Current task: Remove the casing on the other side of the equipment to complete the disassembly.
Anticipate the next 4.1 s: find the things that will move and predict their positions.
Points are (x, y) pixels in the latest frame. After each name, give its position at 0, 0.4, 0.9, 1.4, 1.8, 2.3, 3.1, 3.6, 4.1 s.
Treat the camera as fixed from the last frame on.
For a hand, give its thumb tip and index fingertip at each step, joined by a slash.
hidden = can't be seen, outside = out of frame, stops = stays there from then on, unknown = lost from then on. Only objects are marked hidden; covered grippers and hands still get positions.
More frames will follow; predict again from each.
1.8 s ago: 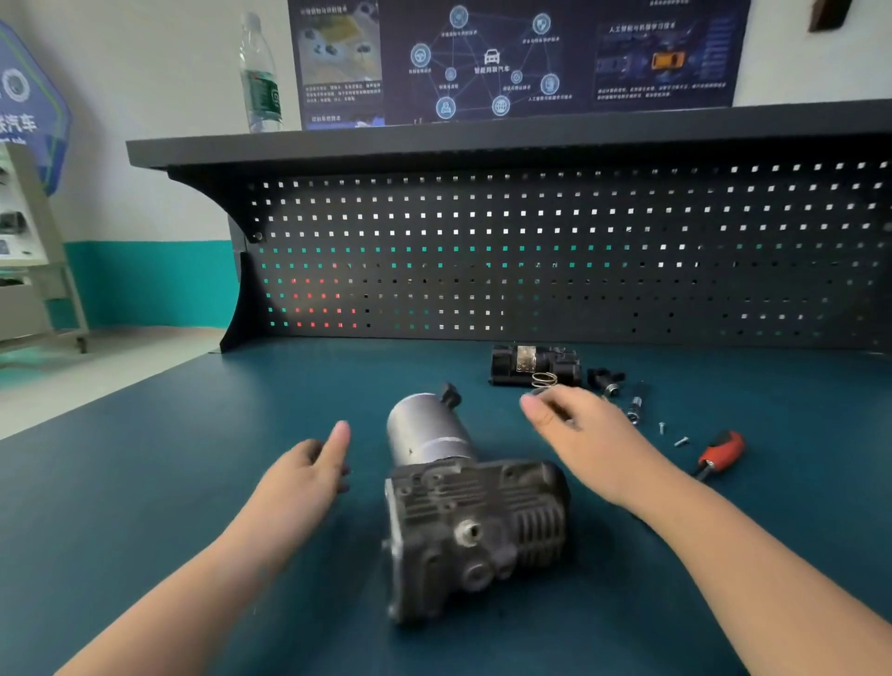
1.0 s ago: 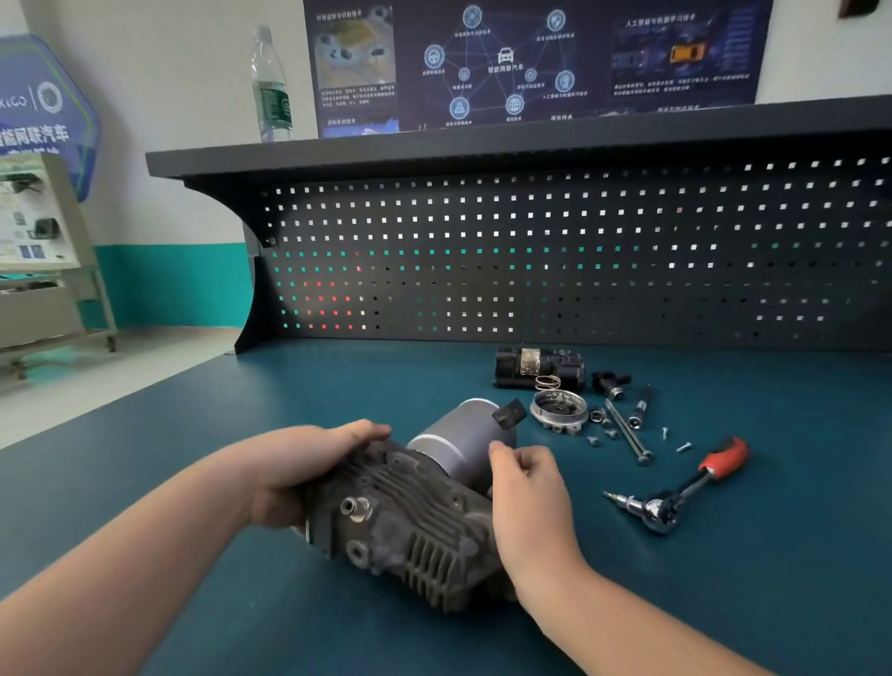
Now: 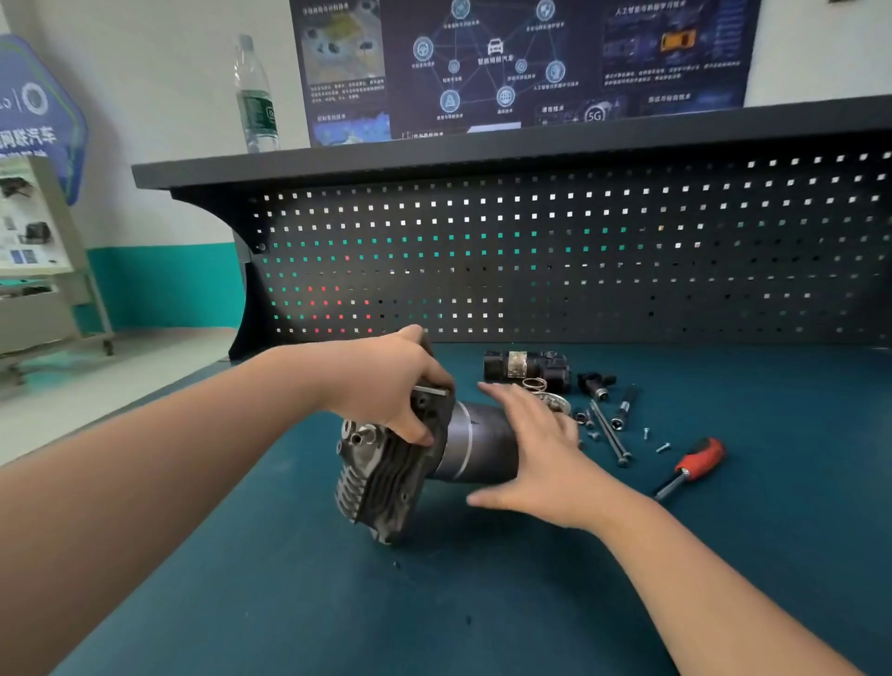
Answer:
gray metal compressor with silver motor: (432, 446) (455, 464) (471, 444) (470, 458) (481, 454) (495, 436) (488, 431) stops
red-handled ratchet wrench: (672, 484) (672, 484) (672, 484) (672, 484) (672, 484) (682, 466) (603, 425) (596, 428) (593, 452)
left hand: (429, 446)/(453, 405) (428, 513)/(456, 415) (467, 499)/(441, 400) (453, 505)/(441, 425) (456, 496)/(448, 432) (495, 472)/(475, 413) (512, 498)/(537, 493) (519, 493)/(538, 487) (534, 460)/(562, 475)
right hand: (463, 499)/(474, 382) (482, 513)/(469, 409) (496, 481)/(499, 388) (511, 489)/(509, 408) (666, 413)/(688, 437) (676, 450)/(671, 470) (597, 408)/(597, 423) (593, 408)/(592, 425) (595, 439)/(594, 446)

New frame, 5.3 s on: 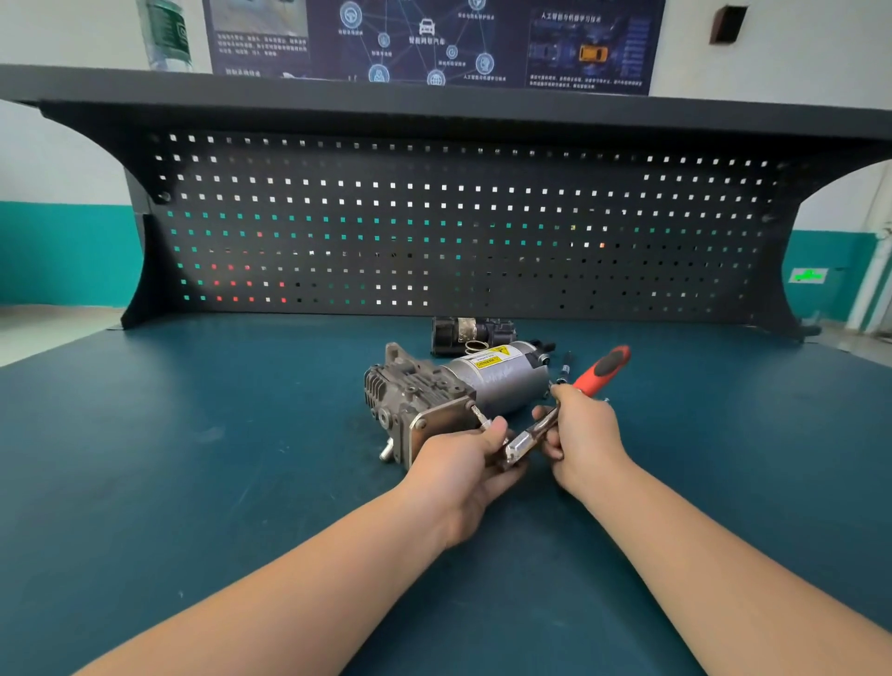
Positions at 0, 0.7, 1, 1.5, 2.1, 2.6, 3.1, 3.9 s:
gray metal compressor with silver motor: (446, 394) (446, 394) (446, 394) (446, 394) (446, 394) (483, 385) (467, 378) (453, 403)
red-handled ratchet wrench: (560, 406) (535, 355) (534, 352) (510, 350) (528, 348) (600, 374) (590, 370) (594, 367)
left hand: (509, 426)/(518, 436) (497, 423)/(518, 418) (495, 418)/(514, 417) (491, 427)/(511, 412) (505, 417)/(522, 418) (495, 365)/(475, 382) (491, 416)/(493, 393) (540, 430)/(564, 435)
right hand: (551, 394)/(553, 400) (506, 349)/(522, 364) (503, 349)/(524, 366) (480, 355)/(497, 357) (501, 350)/(514, 360) (605, 348)/(590, 361) (586, 346)/(575, 367) (587, 343)/(579, 367)

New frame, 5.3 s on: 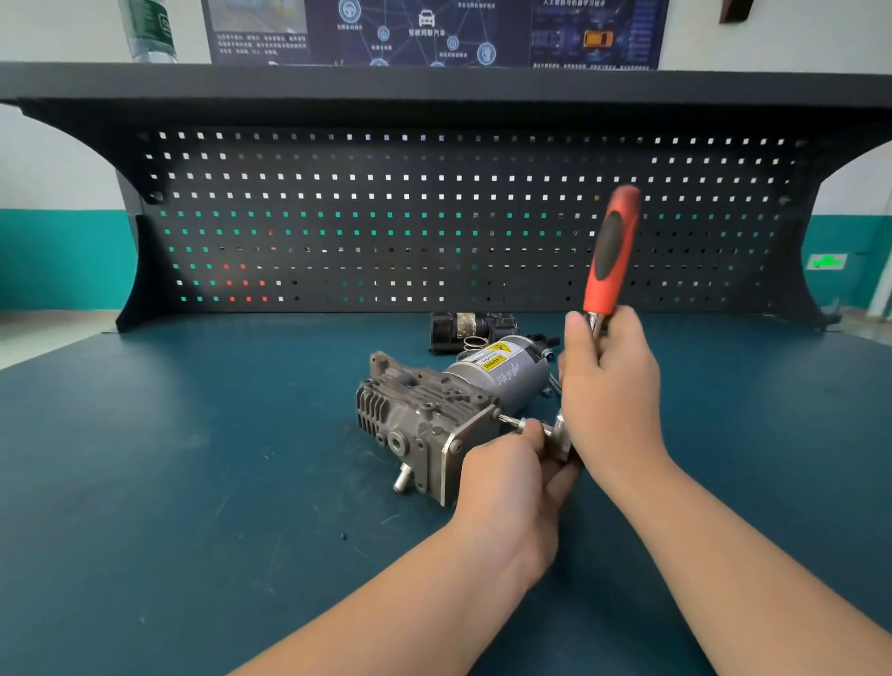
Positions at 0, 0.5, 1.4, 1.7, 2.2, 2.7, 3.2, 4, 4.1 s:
red-handled ratchet wrench: (594, 328) (589, 399) (586, 342) (581, 376) (586, 365) (565, 327) (567, 333) (588, 336) (585, 383)
left hand: (546, 427)/(562, 424) (536, 411)/(551, 423) (545, 416)/(556, 420) (538, 419)/(548, 416) (541, 419)/(552, 420) (546, 414)/(560, 418) (549, 413)/(562, 426) (542, 421)/(553, 425) (542, 421)/(551, 426)
right hand: (572, 311)/(579, 341) (585, 376)/(582, 385) (569, 327)/(569, 348) (565, 355)/(566, 371) (569, 351)/(577, 365) (537, 329)/(558, 350) (543, 329)/(561, 349) (564, 330)/(583, 351) (568, 375)/(576, 382)

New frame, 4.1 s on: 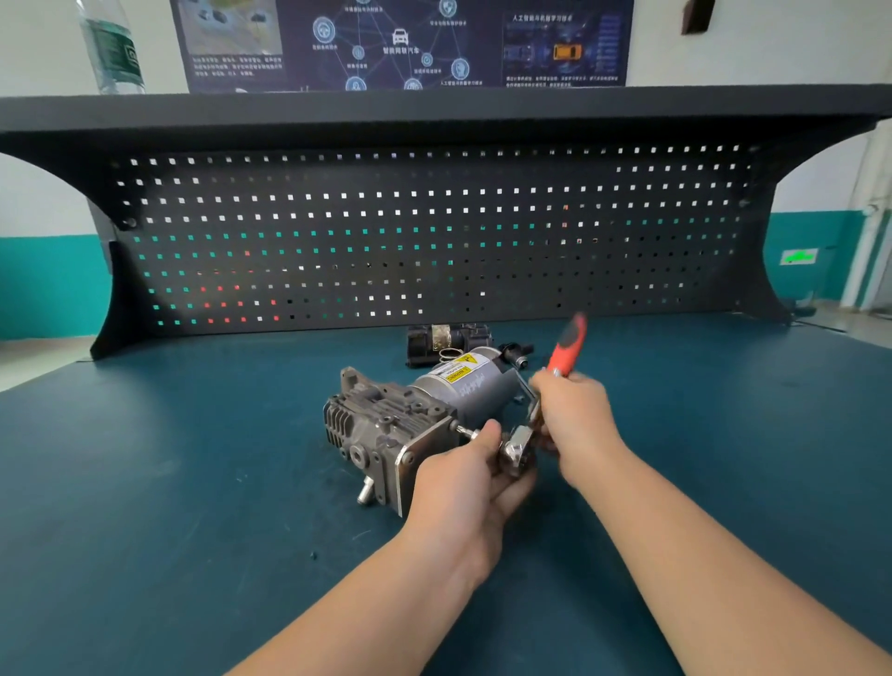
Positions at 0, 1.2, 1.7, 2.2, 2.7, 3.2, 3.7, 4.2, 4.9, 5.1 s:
red-handled ratchet wrench: (548, 390) (543, 399) (545, 360) (536, 346) (526, 348) (539, 348) (554, 400) (564, 378) (557, 363) (549, 403)
right hand: (532, 384)/(538, 390) (531, 391)/(532, 400) (531, 351)/(540, 370) (515, 338)/(536, 370) (501, 342)/(522, 368) (516, 331)/(523, 332) (542, 372)/(540, 392) (548, 353)/(546, 367) (541, 341)/(541, 363) (539, 377)/(533, 398)

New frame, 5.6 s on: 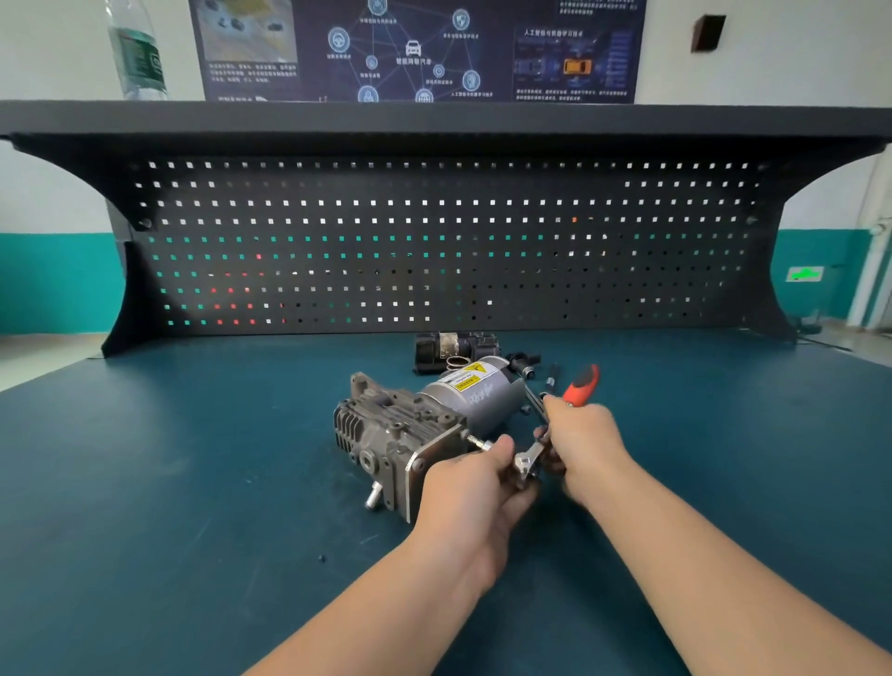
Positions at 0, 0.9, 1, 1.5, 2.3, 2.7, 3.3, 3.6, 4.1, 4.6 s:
red-handled ratchet wrench: (556, 421) (533, 363) (561, 362) (552, 356) (552, 421) (552, 355) (562, 392) (561, 362) (564, 382) (553, 417)
right hand: (547, 393)/(542, 413) (504, 351)/(529, 383) (540, 348)/(551, 378) (524, 343)/(539, 370) (539, 402)/(539, 415) (528, 344)/(542, 372) (549, 377)/(551, 396) (539, 345)/(548, 376) (548, 363)/(552, 390) (539, 401)/(542, 412)

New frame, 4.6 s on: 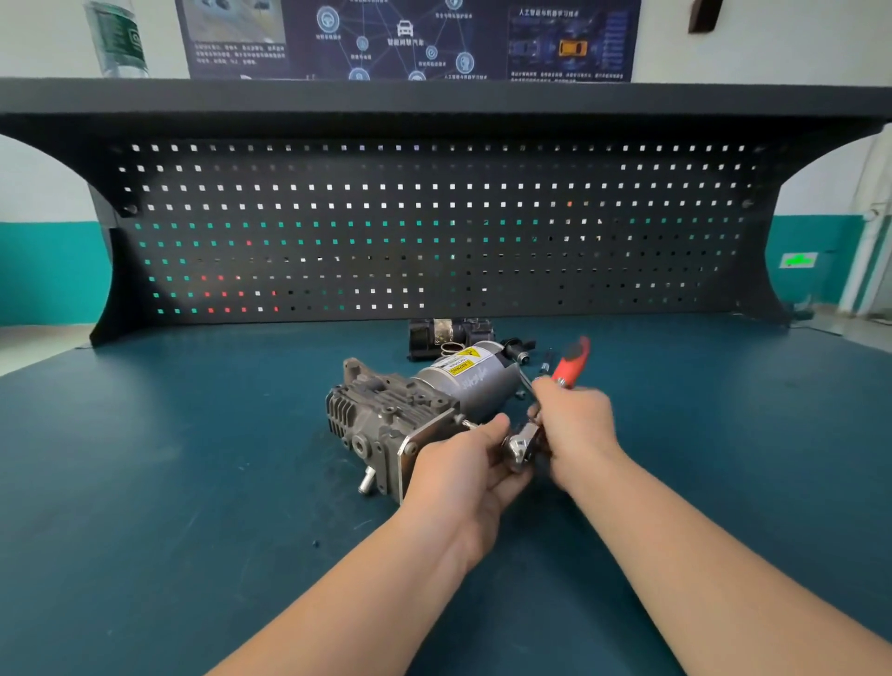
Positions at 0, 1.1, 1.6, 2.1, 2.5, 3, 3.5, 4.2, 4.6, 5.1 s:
red-handled ratchet wrench: (549, 401) (559, 389) (553, 403) (561, 363) (546, 339) (550, 344) (558, 349) (538, 343) (552, 340) (558, 370)
right hand: (535, 385)/(537, 396) (546, 369)/(546, 385) (540, 385)/(539, 391) (547, 353)/(549, 369) (520, 328)/(538, 363) (526, 327)/(539, 359) (538, 329)/(541, 360) (512, 330)/(527, 364) (526, 323)/(534, 357) (543, 356)/(540, 375)

